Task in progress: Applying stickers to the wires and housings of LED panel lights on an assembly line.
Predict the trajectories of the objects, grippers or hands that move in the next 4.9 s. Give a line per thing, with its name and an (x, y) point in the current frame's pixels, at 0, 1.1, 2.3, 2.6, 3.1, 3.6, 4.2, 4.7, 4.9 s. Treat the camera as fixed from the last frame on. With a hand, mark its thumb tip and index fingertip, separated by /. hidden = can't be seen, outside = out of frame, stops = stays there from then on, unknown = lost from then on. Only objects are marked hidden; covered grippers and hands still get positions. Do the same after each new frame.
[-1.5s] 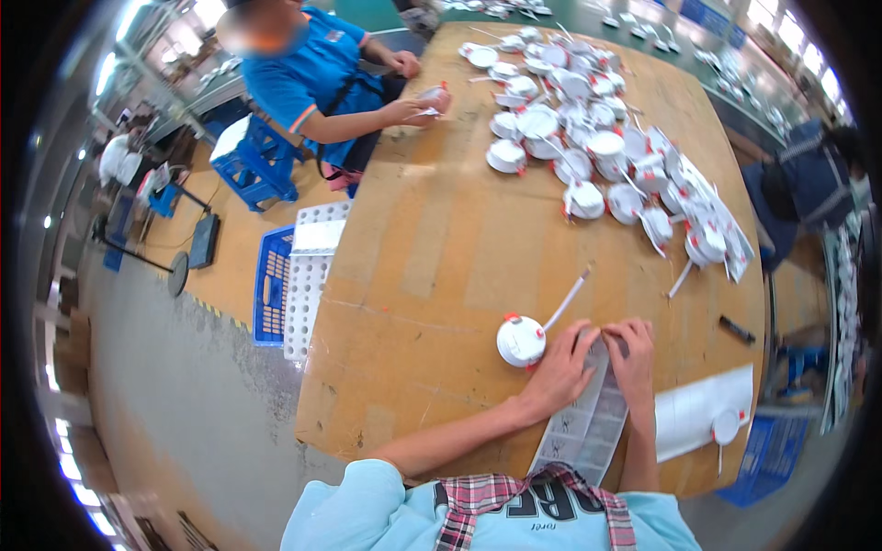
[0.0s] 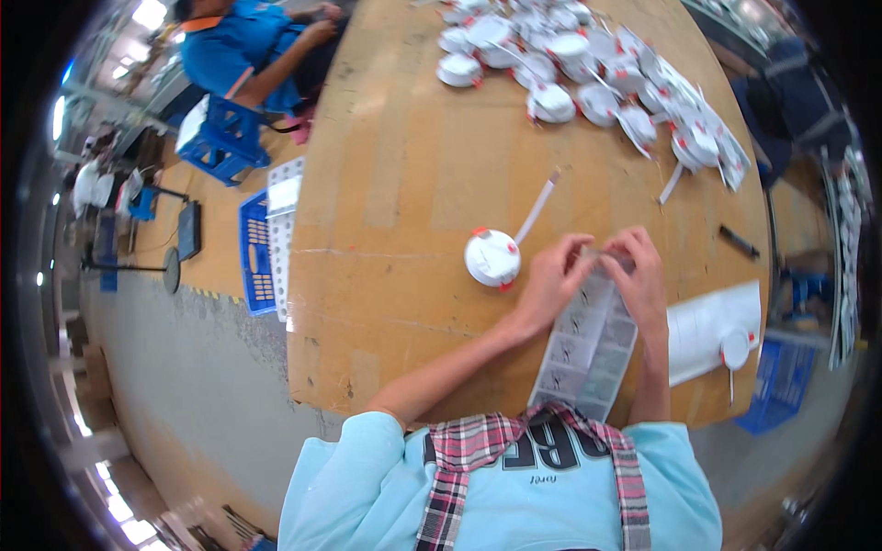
white round LED light with wire and red clips: (492, 258) (492, 258) (492, 258) (492, 258) (492, 258) (492, 258) (492, 258) (480, 276) (472, 295)
silver printed sticker label: hidden (601, 261) (605, 267) (607, 264) (607, 261) (603, 263) (724, 224) (613, 222) (554, 256)
left hand: (590, 264)/(585, 246) (566, 247)/(568, 254) (572, 265)/(569, 272) (572, 273)/(567, 274) (572, 269)/(567, 273) (564, 264)/(559, 268) (554, 273)/(545, 257) (489, 295)/(476, 239) (530, 296)/(505, 234)
right hand: (603, 259)/(609, 248) (615, 242)/(618, 234) (591, 269)/(588, 270) (588, 277)/(586, 276) (590, 276)/(585, 270) (598, 273)/(589, 271) (736, 243)/(726, 227) (622, 242)/(614, 238) (566, 280)/(566, 269)

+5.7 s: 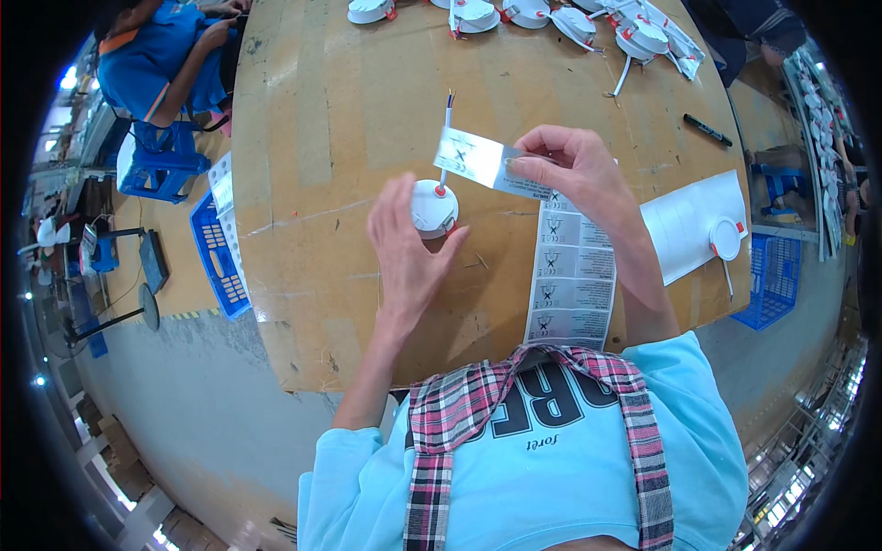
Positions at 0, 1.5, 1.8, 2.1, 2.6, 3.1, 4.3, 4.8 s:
white round LED light with wire and red clips: (431, 208) (431, 208) (431, 208) (431, 208) (431, 208) (431, 208) (431, 208) (417, 233)
silver printed sticker label: (496, 164) (442, 182) (436, 173) stops
left hand: (459, 228)/(406, 177) (419, 179)/(416, 179) (414, 169)/(413, 169) (408, 165)/(406, 168) (407, 163)/(406, 167) (405, 159)/(405, 161) (431, 174)/(420, 160) (434, 179)/(422, 163)
right hand: (517, 163)/(511, 158) (462, 171)/(463, 164) (460, 162)/(461, 162) (454, 157)/(452, 154) (455, 154)/(449, 146) (454, 153)/(448, 146) (458, 162)/(455, 151) (460, 163)/(459, 159)

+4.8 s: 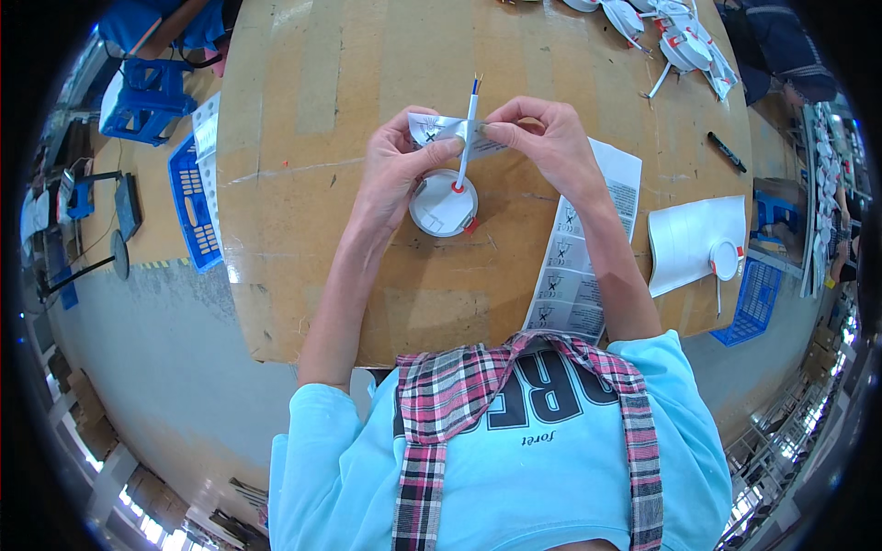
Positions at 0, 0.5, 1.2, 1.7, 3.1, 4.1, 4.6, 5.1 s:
white round LED light with wire and red clips: (444, 204) (444, 206) (446, 200) (468, 198) (453, 200) (444, 201) (426, 207) (433, 222)
silver printed sticker label: (459, 134) (458, 133) (462, 132) (460, 134) (450, 134) (435, 135) (415, 148) (415, 167)
left hand: (457, 143)/(444, 123) (466, 147)/(459, 126) (460, 191)/(428, 152) (488, 200)/(453, 164) (428, 142)/(427, 137) (414, 149)/(417, 147) (337, 117)/(378, 98) (408, 150)/(412, 149)
right hand: (489, 131)/(486, 126) (480, 144)/(487, 132) (484, 142)/(488, 121) (489, 128)/(494, 98) (467, 135)/(474, 125) (458, 134)/(462, 124) (446, 152)/(441, 141) (443, 160)/(439, 147)

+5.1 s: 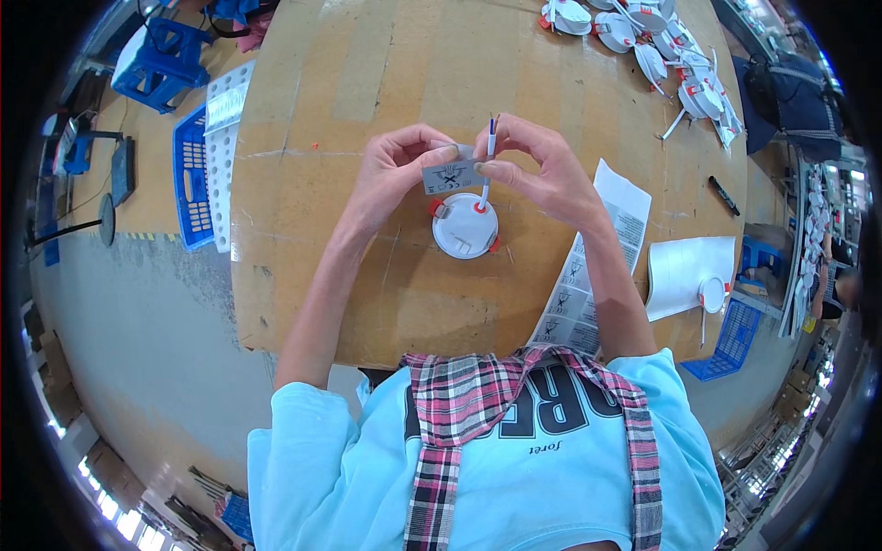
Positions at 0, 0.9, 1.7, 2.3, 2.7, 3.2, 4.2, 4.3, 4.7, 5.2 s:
white round LED light with wire and red clips: (464, 226) (464, 226) (465, 224) (470, 223) (470, 222) (470, 221) (466, 222) (466, 221) (464, 213) (474, 205)
silver printed sticker label: (453, 171) (458, 159) (460, 154) (463, 152) (463, 151) (462, 149) (463, 149) (463, 148) (467, 138) (484, 127)
left hand: (449, 153)/(450, 154) (439, 149)/(452, 143) (441, 146)/(452, 140) (441, 150)/(457, 140) (437, 148)/(456, 141) (427, 141)/(452, 137) (445, 141)/(450, 142) (447, 139)/(454, 139) (453, 149)/(445, 122) (486, 216)/(479, 168)
right hand: (483, 169)/(481, 155) (485, 153)/(484, 142) (488, 147)/(487, 132) (489, 147)/(487, 132) (487, 147)/(486, 130) (489, 143)/(487, 126) (481, 150)/(485, 151) (483, 150)/(487, 152) (487, 136)/(488, 145) (501, 119)/(505, 139)

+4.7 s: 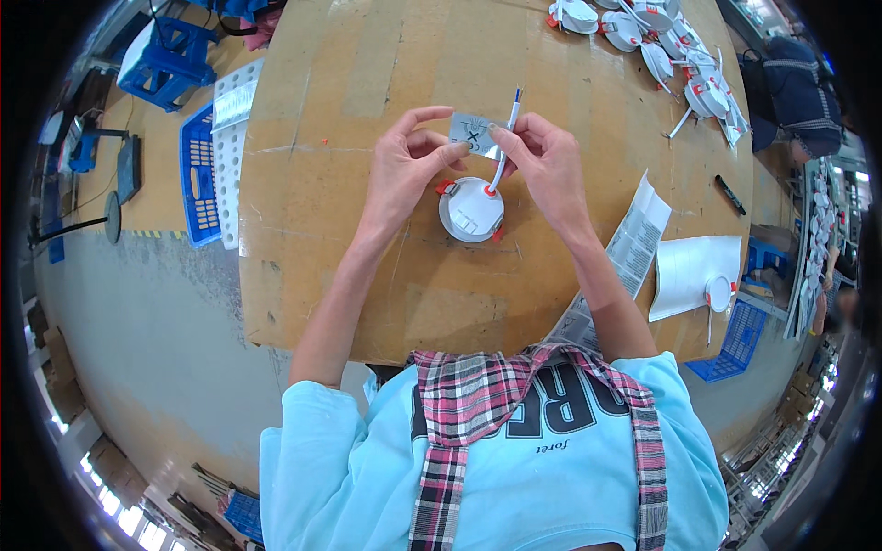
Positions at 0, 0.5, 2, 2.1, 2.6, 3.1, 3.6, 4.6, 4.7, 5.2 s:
white round LED light with wire and red clips: (471, 209) (482, 202) (396, 157) stops
white round LED light with wire and red clips: (576, 17) (576, 17) (576, 17) (576, 17) (567, 48) (545, 100) (514, 198) (513, 191) (510, 194) (533, 175)
long backing strip of silver labels: (619, 264) (619, 264) (602, 255) (605, 252) (611, 247) (595, 247) stops
silver printed sticker label: (474, 135) (491, 124) (379, 83) (379, 83) (379, 83) (379, 83) (379, 83) (379, 83) (379, 83) (369, 86)
left hand: (461, 146)/(452, 119) (494, 213)/(487, 164) (559, 115)/(549, 82) (573, 74)/(546, 34) (588, 94)/(598, 60) (558, 124)/(564, 92) (518, 225)/(541, 199) (527, 214)/(540, 191) (523, 220)/(536, 199) (434, 168)/(382, 122)
right hand: (495, 133)/(495, 142) (508, 116)/(512, 136) (614, 162)/(614, 148) (623, 158)/(623, 145) (636, 162)/(635, 152) (638, 153)/(631, 141) (586, 80)/(552, 88) (588, 102)/(578, 93) (617, 89)/(603, 77) (633, 130)/(618, 124)

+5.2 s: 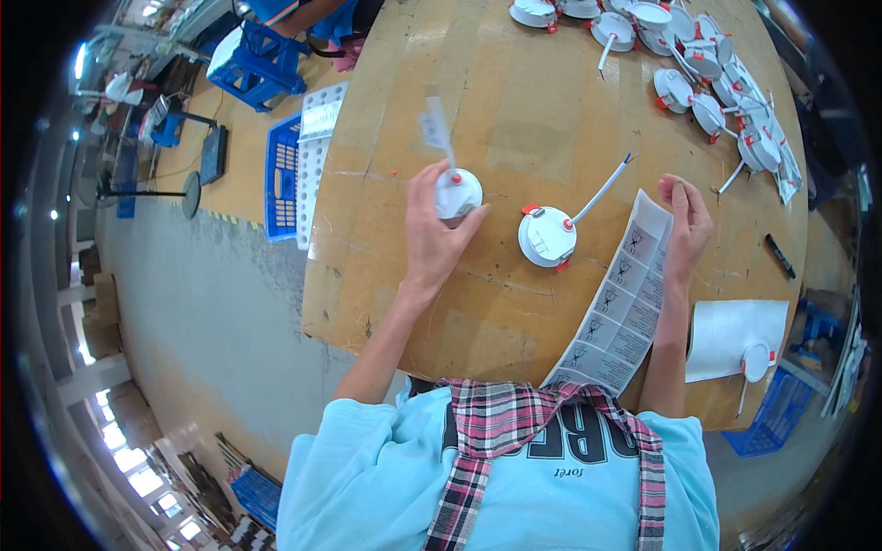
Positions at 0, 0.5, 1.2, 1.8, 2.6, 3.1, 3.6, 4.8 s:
white round LED light with wire and red clips: (455, 194) (419, 237) (427, 185) stops
silver printed sticker label: (434, 129) (438, 150) (443, 123) stops
left hand: (487, 209)/(446, 162) (356, 260)/(421, 201) (430, 195)/(418, 159) (626, 248)/(630, 189) (624, 234)/(606, 177) (624, 220)/(616, 191) (625, 222)/(621, 204) (621, 219)/(619, 194)
right hand: (680, 185)/(668, 178) (673, 186)/(660, 178) (677, 205)/(670, 199) (665, 232)/(667, 221) (635, 239)/(637, 228) (638, 241)/(644, 224) (638, 242)/(648, 231) (632, 249)/(647, 243)

